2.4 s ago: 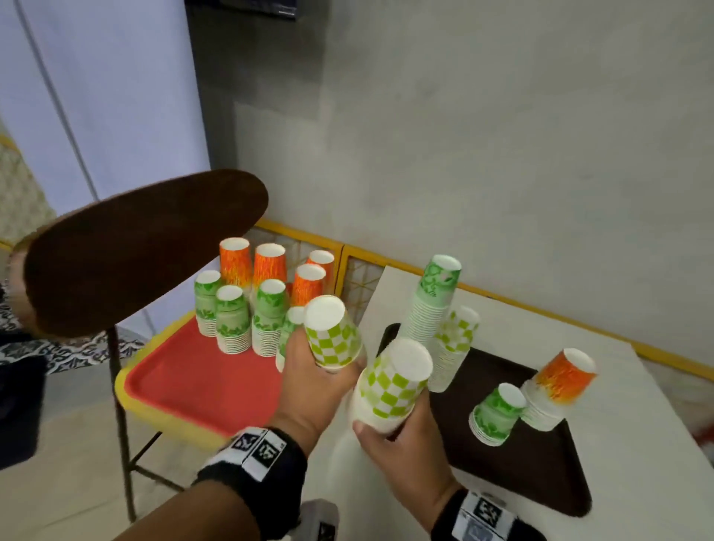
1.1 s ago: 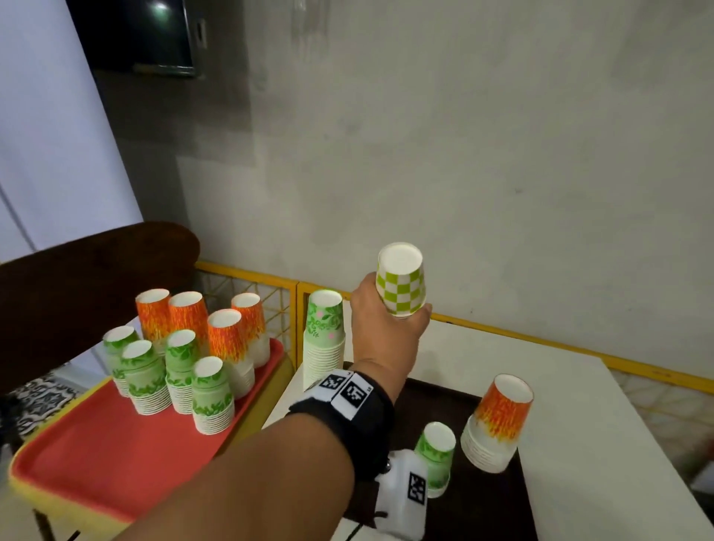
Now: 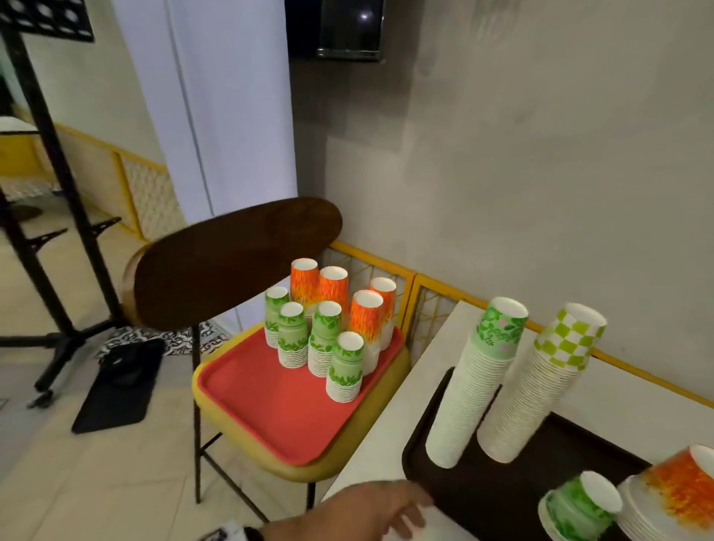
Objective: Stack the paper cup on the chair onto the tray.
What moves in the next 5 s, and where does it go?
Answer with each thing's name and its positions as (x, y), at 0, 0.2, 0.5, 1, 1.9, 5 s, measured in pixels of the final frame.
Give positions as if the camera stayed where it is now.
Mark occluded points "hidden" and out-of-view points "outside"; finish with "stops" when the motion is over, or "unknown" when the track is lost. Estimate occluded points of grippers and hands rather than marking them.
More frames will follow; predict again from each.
green leaf-patterned paper cup stack: (346, 367) (346, 367) (346, 367) (353, 373) (364, 383) (570, 479)
green leaf-patterned paper cup stack: (325, 338) (325, 338) (325, 338) (325, 338) (323, 350) (604, 443)

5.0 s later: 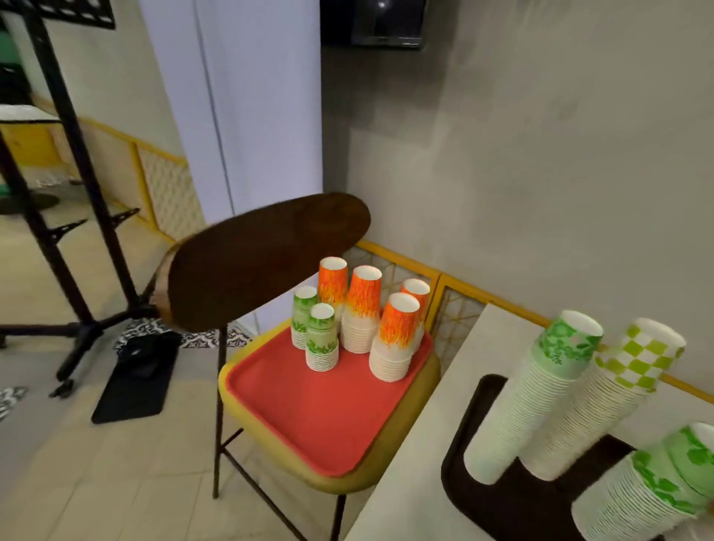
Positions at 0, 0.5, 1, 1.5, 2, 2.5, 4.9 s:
green leaf-patterned paper cup stack: (321, 337) (321, 337) (325, 342) (329, 347) (345, 358) (564, 519) hidden
green leaf-patterned paper cup stack: (302, 316) (302, 316) (302, 316) (309, 313) (312, 329) (482, 437) hidden

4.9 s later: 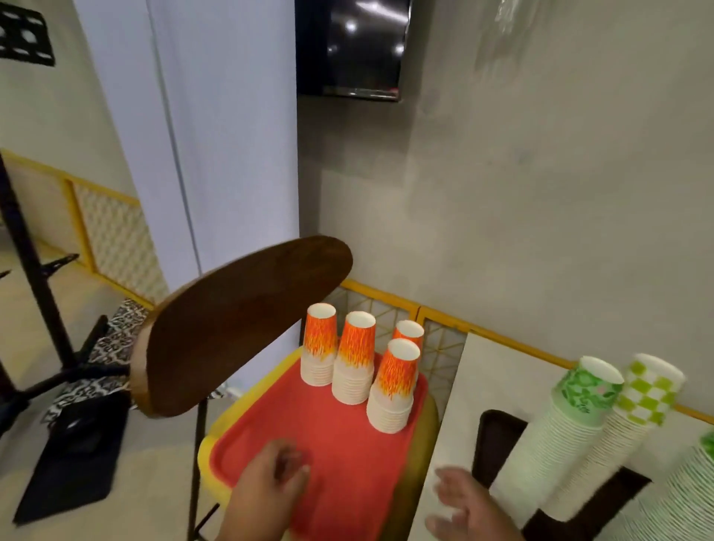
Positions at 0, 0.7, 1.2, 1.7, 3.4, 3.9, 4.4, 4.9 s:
orange flame-patterned paper cup stack: (394, 385) (394, 381) (390, 387) (381, 405) outside outside stops
orange flame-patterned paper cup stack: (355, 357) (359, 347) (353, 372) (341, 388) hidden hidden hidden hidden

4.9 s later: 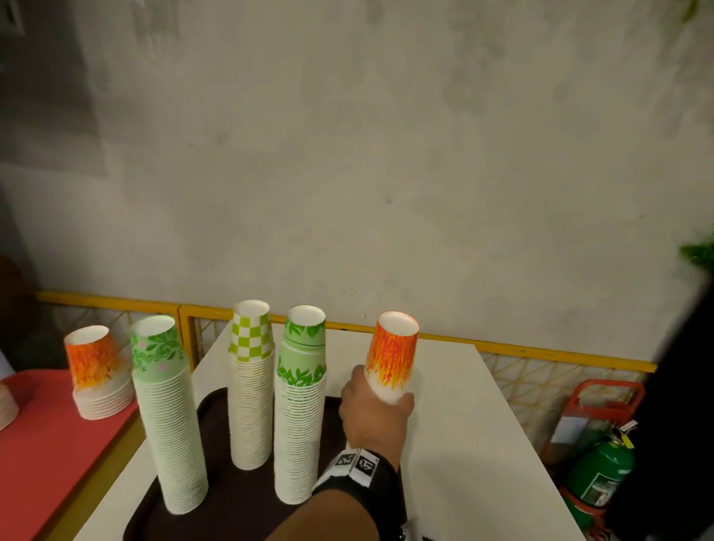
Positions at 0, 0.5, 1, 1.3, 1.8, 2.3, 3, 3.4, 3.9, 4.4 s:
orange flame-patterned paper cup stack: (6, 406) (6, 406) (6, 406) outside (25, 393) (23, 409) (209, 479) (344, 240) (299, 221) hidden
orange flame-patterned paper cup stack: (98, 371) (98, 371) (98, 371) (97, 371) (112, 376) (75, 398) (271, 513) (425, 265) (389, 300) (401, 336)

